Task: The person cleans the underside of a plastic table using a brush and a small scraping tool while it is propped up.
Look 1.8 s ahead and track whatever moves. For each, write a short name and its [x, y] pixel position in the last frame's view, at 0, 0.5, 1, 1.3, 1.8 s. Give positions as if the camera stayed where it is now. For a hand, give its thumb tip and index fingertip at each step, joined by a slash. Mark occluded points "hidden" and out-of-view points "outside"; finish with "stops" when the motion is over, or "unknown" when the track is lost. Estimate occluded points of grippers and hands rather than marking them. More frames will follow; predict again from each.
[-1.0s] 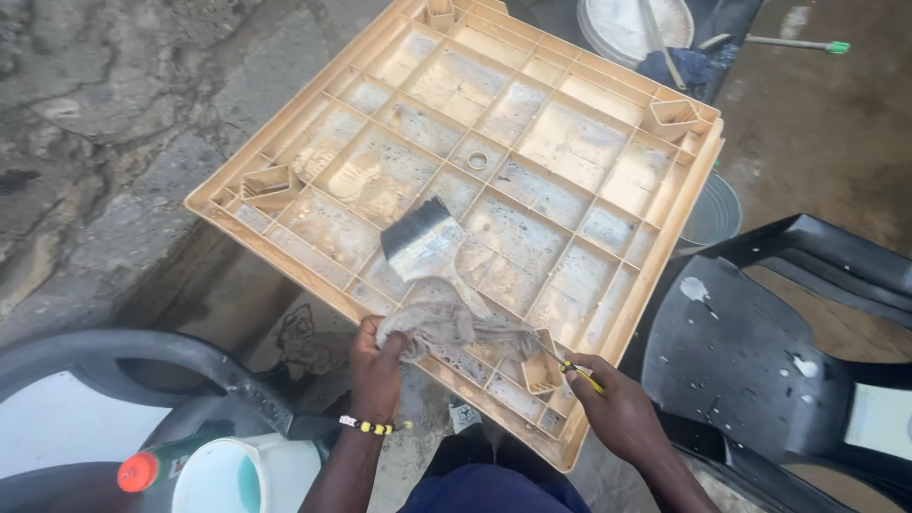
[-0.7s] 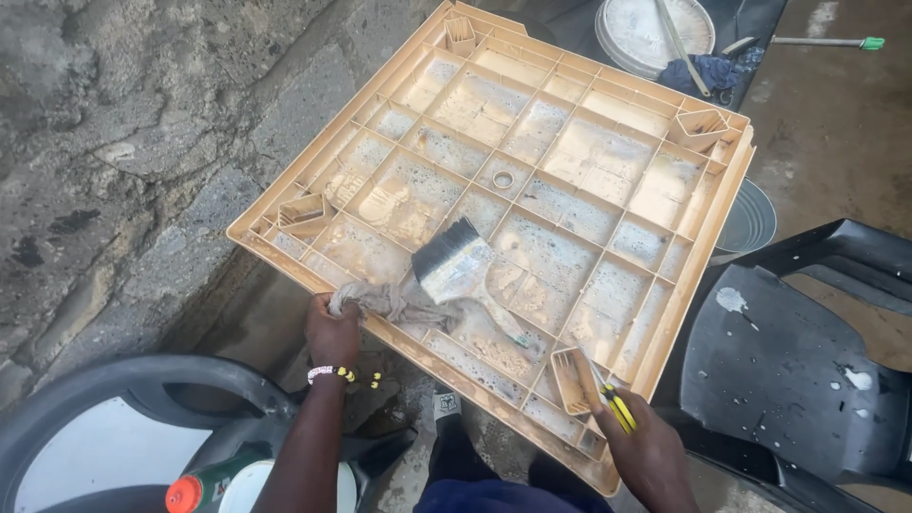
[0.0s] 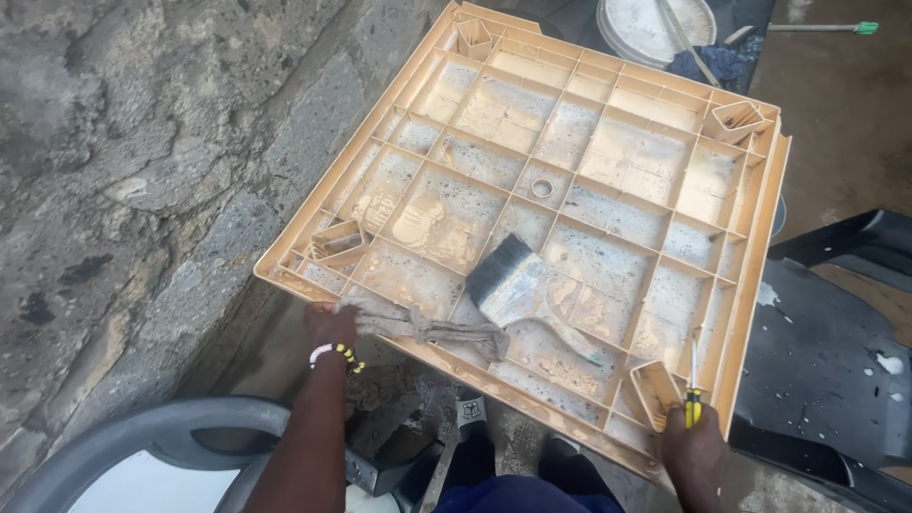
beige plastic table: [539, 221] [574, 224] [566, 218] [539, 210] [539, 210]
grey cleaning rag: [420, 326] [519, 371] [455, 310] [404, 297] [388, 312]
yellow and black screwdriver: [693, 392] [795, 340] [627, 345] [482, 318] [417, 305]
left hand: [357, 311]/[336, 311] [440, 380]/[427, 378] [361, 276]/[376, 260] [334, 295]/[350, 293] [379, 309]/[369, 310]
right hand: [682, 403]/[691, 415] [783, 355]/[800, 362] [615, 357]/[621, 352] [484, 334]/[487, 331] [416, 313]/[423, 304]

